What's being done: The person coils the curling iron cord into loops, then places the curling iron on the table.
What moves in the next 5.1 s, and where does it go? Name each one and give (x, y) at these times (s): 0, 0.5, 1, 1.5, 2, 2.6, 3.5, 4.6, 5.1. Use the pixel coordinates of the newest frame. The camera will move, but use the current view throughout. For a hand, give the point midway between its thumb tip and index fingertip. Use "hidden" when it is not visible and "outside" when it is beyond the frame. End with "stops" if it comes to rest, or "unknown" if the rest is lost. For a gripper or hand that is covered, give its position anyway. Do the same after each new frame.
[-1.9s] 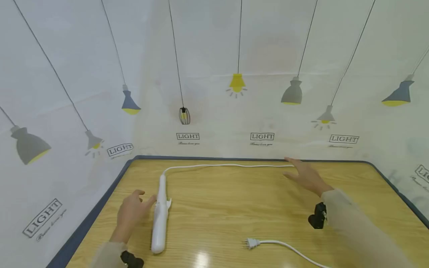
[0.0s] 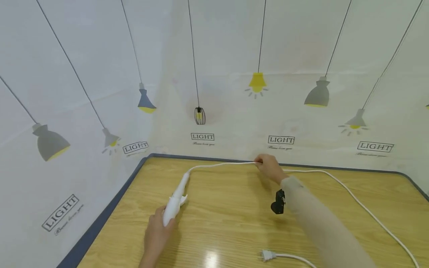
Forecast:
white curling iron with cord: (175, 203) (181, 183) (203, 166) (227, 156) (245, 166) (244, 208) (241, 185) (248, 179) (250, 202)
left hand: (172, 208) (176, 189) (194, 172) (215, 161) (225, 171) (220, 200) (224, 185) (226, 183) (225, 198)
right hand: (253, 162) (270, 163) (299, 172) (314, 195) (291, 202) (285, 168) (299, 169) (292, 186) (285, 178)

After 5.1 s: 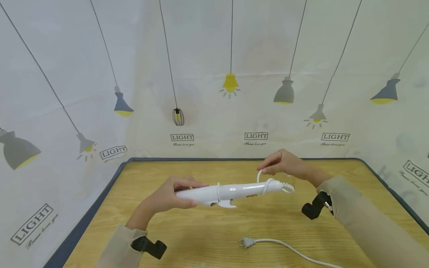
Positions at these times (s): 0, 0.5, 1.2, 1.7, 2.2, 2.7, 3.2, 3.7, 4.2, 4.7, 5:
white curling iron with cord: (227, 192) (230, 201) (221, 180) (222, 169) (226, 177) (226, 191) (227, 203) (221, 183) (216, 169) (217, 163) (223, 171)
left hand: (204, 191) (209, 197) (208, 183) (206, 178) (206, 182) (203, 193) (205, 200) (207, 188) (201, 179) (199, 175) (203, 181)
right hand: (259, 169) (260, 166) (263, 169) (261, 176) (259, 179) (260, 177) (257, 177) (252, 163) (255, 164) (258, 173) (256, 174)

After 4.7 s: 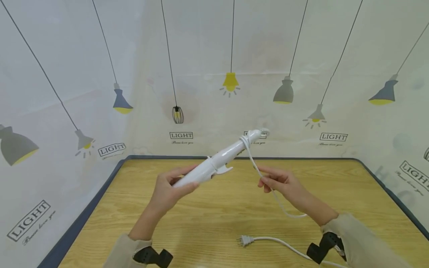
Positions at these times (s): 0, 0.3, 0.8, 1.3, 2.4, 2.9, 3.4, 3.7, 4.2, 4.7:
white curling iron with cord: (217, 162) (223, 169) (228, 192) (228, 206) (213, 169) (213, 163) (229, 187) (232, 205) (231, 207) (224, 189)
left hand: (199, 173) (203, 179) (203, 193) (204, 202) (199, 179) (194, 175) (204, 192) (207, 202) (207, 204) (208, 193)

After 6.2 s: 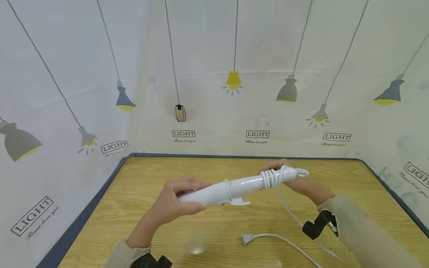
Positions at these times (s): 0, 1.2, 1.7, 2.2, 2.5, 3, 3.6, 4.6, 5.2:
white curling iron with cord: (233, 189) (230, 194) (222, 185) (214, 168) (220, 166) (236, 189) (235, 210) (223, 174) (234, 170)
left hand: (209, 192) (213, 196) (207, 189) (198, 178) (203, 177) (212, 193) (210, 206) (208, 183) (214, 181)

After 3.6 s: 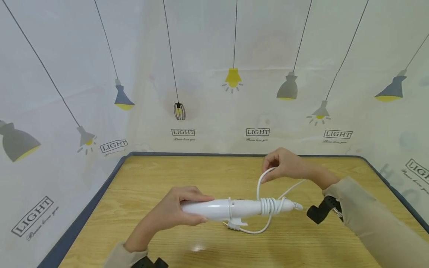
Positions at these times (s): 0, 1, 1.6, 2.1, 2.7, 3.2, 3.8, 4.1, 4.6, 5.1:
white curling iron with cord: (235, 209) (223, 173) (234, 169) (247, 196) (239, 209) (226, 182) (229, 168) (237, 181) (242, 210) (241, 225)
left hand: (210, 205) (208, 182) (214, 180) (219, 199) (217, 207) (209, 189) (209, 181) (213, 189) (212, 207) (213, 216)
right hand: (262, 177) (255, 175) (263, 172) (267, 174) (267, 178) (260, 177) (259, 178) (257, 183) (260, 188) (262, 191)

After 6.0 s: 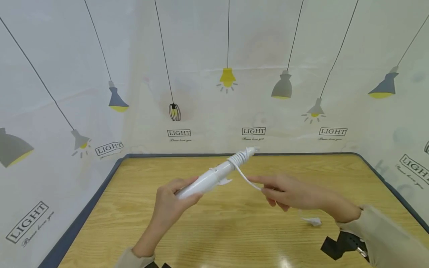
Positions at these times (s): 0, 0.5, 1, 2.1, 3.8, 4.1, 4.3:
white curling iron with cord: (216, 175) (220, 169) (241, 200) (232, 194) (232, 178) (237, 193) (236, 209)
left hand: (201, 184) (201, 181) (214, 202) (215, 197) (208, 187) (210, 198) (206, 208)
right hand: (250, 182) (253, 178) (258, 178) (255, 187) stops

